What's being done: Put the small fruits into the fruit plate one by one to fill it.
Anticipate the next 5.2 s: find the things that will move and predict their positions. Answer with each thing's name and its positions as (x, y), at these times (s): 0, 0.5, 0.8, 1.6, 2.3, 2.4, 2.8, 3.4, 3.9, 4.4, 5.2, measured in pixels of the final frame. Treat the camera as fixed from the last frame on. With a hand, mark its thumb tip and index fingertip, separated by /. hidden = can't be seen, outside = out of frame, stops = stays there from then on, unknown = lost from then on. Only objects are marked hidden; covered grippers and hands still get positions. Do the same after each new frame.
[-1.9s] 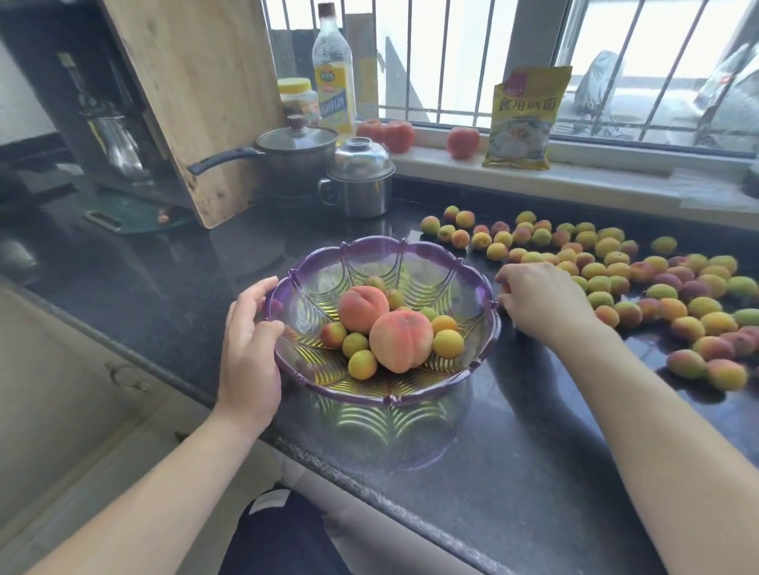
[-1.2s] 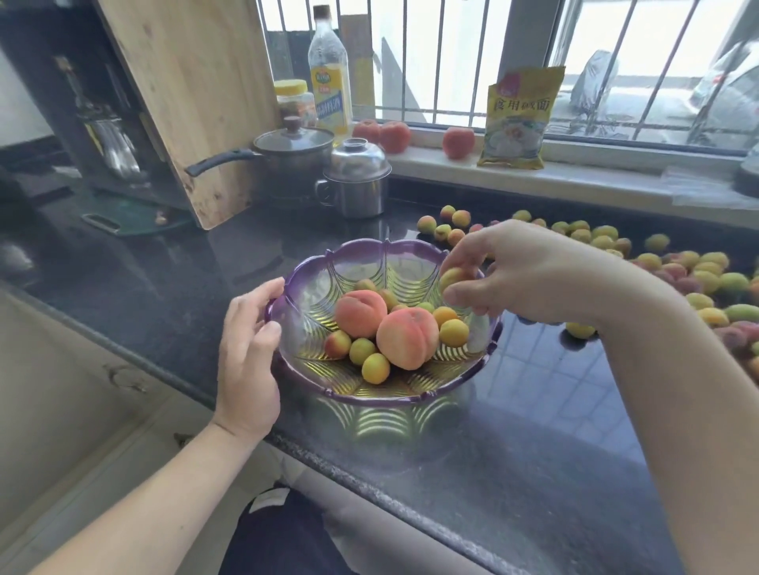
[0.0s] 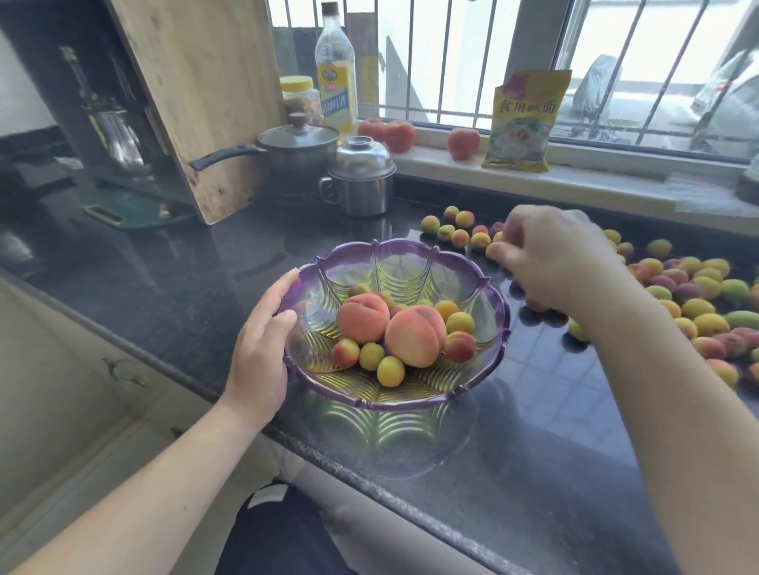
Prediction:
purple glass fruit bowl: (395, 325) (394, 325) (406, 327) (411, 326) (414, 326) (412, 324) (408, 326) (409, 325) (403, 326) (405, 325) (410, 325)
small red-green fruit: hidden (530, 298) (505, 249) (489, 335) (481, 330) stops
small yellow-green fruit: (578, 328) (578, 328) (578, 328) (578, 328) (578, 328) (578, 328) (580, 329) (526, 346) (467, 364) (461, 360) (468, 350)
left hand: (286, 309)/(303, 268) (285, 309)/(302, 265) (310, 336)/(342, 292) (309, 298)/(310, 263) (307, 300)/(313, 261) (305, 300)/(313, 262) (304, 306)/(316, 263) (303, 303)/(318, 267) (305, 305)/(319, 266) (306, 304)/(319, 267) (303, 297)/(314, 259)
right hand: (489, 242)/(505, 252) (536, 300)/(534, 298) (491, 249)/(500, 248) (475, 331)/(489, 311) (497, 291)/(516, 295) (568, 280)/(570, 284) (568, 331)/(587, 304) (557, 298)/(566, 287) (466, 375)/(439, 365) (465, 365)/(453, 350) (522, 277)/(527, 263)

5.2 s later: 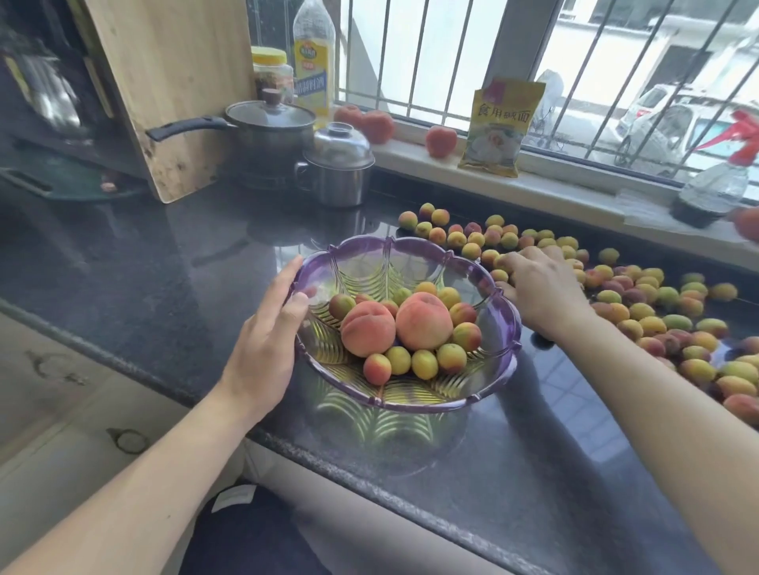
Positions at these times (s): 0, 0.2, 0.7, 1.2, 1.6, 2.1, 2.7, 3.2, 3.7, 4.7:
purple glass fruit bowl: (406, 324) (407, 324) (412, 328) (416, 331) (415, 330) (422, 351) (422, 340) (422, 338) (425, 346) (418, 336)
small reddish fruit: hidden hidden (510, 233) (458, 314) (413, 385) stops
small light green fruit: (408, 221) (408, 221) (408, 221) (408, 221) (408, 221) (406, 219) (381, 254) (339, 349) stops
small yellow fruit with red blush: (438, 236) (438, 236) (438, 236) (438, 236) (438, 236) (438, 236) (438, 236) (438, 236) (427, 258) (388, 336)
left hand: (297, 291)/(305, 251) (293, 296)/(305, 256) (279, 302)/(305, 271) (282, 312)/(309, 290) (292, 291)/(313, 270) (306, 234)/(332, 249) (326, 244)/(349, 254) (324, 255)/(345, 262) (326, 264)/(347, 265) (327, 264)/(346, 269)
right hand: (501, 278)/(505, 264) (495, 294)/(498, 273) (501, 241)/(496, 218) (380, 395)/(388, 385) (376, 378)/(389, 368) (406, 214)/(402, 207) (381, 248)/(357, 238) (328, 357)/(317, 329) (393, 236)/(384, 234) (387, 348)/(356, 327)

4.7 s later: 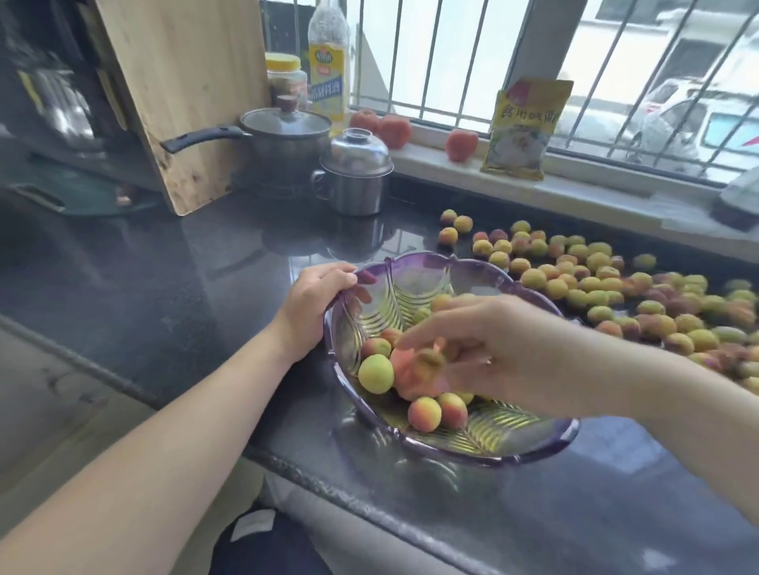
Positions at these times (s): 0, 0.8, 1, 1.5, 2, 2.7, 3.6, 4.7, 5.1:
purple glass fruit bowl: (453, 357) (458, 364) (460, 371) (453, 364) (444, 355) (452, 365) (447, 360) (452, 368) (455, 374)
small yellow fruit with red blush: (427, 363) (401, 409) stops
small orange-yellow fruit: (448, 237) (448, 237) (448, 237) (466, 216) (492, 413) (491, 404) stops
small yellow-red fruit: (464, 224) (464, 224) (464, 224) (464, 224) (464, 224) (464, 224) (486, 236) (520, 386) (520, 386)
small yellow-red fruit: (448, 218) (448, 218) (448, 218) (448, 218) (448, 218) (448, 218) (448, 218) (448, 218) (478, 255)
left hand: (354, 280)/(373, 285) (354, 275)/(372, 286) (352, 278)/(371, 286) (351, 276)/(371, 283) (355, 278)/(371, 286) (354, 278)/(372, 287) (357, 279)/(374, 285) (347, 312)/(368, 267) (349, 313)/(369, 270)
right hand: (431, 379)/(394, 355) (464, 241)/(454, 247) (458, 235)/(450, 227) (450, 223)/(439, 213) (499, 422)/(482, 403) (486, 253)/(485, 254) (472, 253)/(454, 241) (481, 211)/(466, 213) (458, 221)/(449, 219)

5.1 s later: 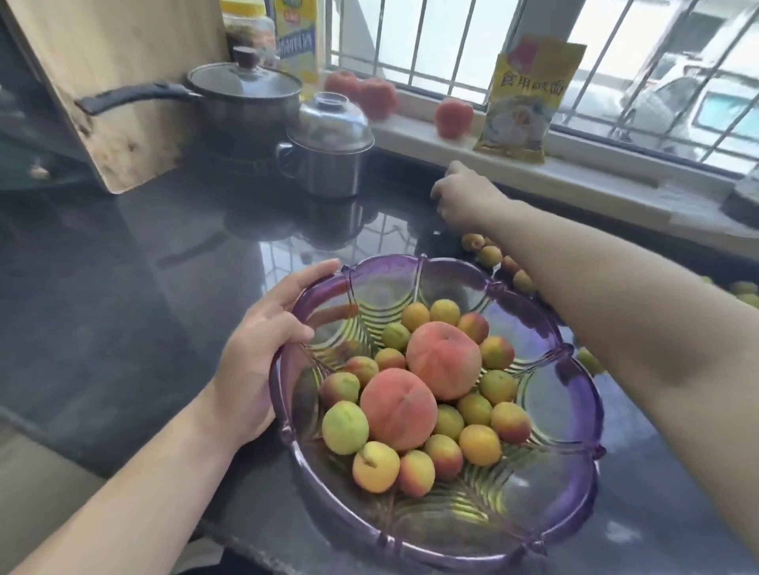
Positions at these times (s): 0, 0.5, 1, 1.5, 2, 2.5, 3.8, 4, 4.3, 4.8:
purple glass fruit bowl: (435, 407) (423, 383) (423, 379) (421, 378) (422, 381) (422, 383) (425, 383) (425, 384) (425, 389) (435, 402)
small yellow-red fruit: (490, 287) (543, 371) (535, 396) stops
small yellow-green fruit: (589, 360) (590, 361) (590, 361) (591, 361) (530, 479) (518, 463) stops
small red-orange fruit: hidden hidden hidden hidden hidden hidden (483, 243) (483, 243) (483, 243) (462, 229)
right hand: (446, 209)/(435, 205) (535, 386)/(516, 335) (535, 366)/(526, 357) (589, 373)/(565, 333) (522, 495)/(505, 470) (510, 443)/(507, 410) (526, 366)/(527, 359) (529, 365)/(525, 366) (535, 262)/(526, 266) (464, 237)/(458, 238)

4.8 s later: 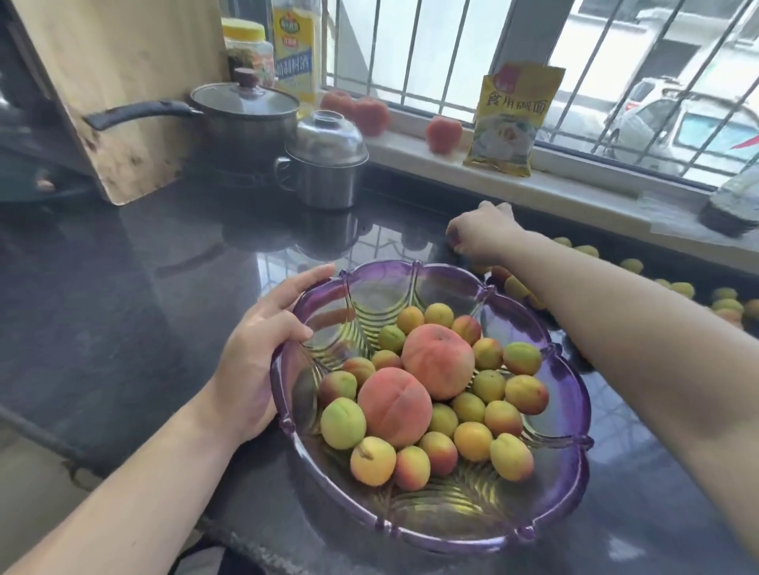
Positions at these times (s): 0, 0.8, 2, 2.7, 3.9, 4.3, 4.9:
purple glass fruit bowl: (431, 401) (421, 385) stops
small red-orange fruit: (454, 238) (511, 333) (532, 361) stops
small yellow-orange fruit: hidden hidden (561, 334) (522, 312) stops
small green fruit: hidden hidden hidden hidden (464, 454) (465, 458) (567, 382)
small red-green fruit: hidden hidden hidden hidden (658, 376) (658, 376) (562, 424)
right hand: (457, 247)/(451, 247) (497, 332)/(502, 335) (583, 360)/(579, 343) (553, 373)/(557, 386) (465, 487)/(445, 449) (459, 483)/(451, 448) (605, 355)/(598, 332)

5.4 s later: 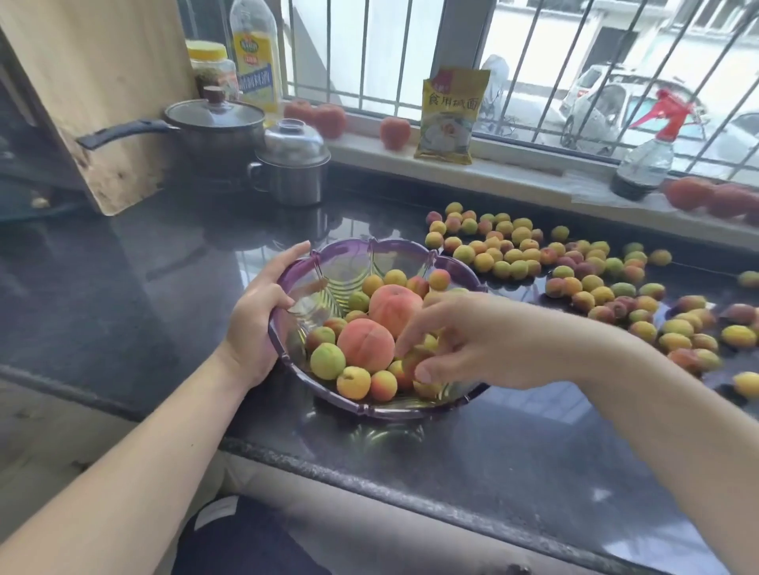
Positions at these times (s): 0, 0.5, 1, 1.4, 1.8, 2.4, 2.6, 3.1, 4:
purple glass fruit bowl: (382, 328) (407, 332) (461, 333) (436, 328) (456, 333) stops
small red-green fruit: (416, 362) (467, 384) (526, 331) stops
small green-red fruit: hidden hidden hidden (592, 328) (607, 325) (533, 343) (531, 341) (531, 344) (515, 326)
left hand: (290, 299)/(308, 255) (318, 323)/(318, 271) (370, 337)/(346, 273) (340, 289)/(358, 262) (373, 320)/(396, 265) (369, 320)/(387, 262) (369, 317)/(389, 262) (373, 318)/(389, 262) (360, 313)/(390, 269)
right hand: (410, 369)/(391, 359) (460, 386)/(457, 366) (577, 335)/(576, 309) (591, 328)/(598, 301) (601, 327)/(600, 306) (553, 337)/(526, 324) (550, 334)/(531, 323) (542, 332)/(536, 321) (603, 335)/(617, 327)

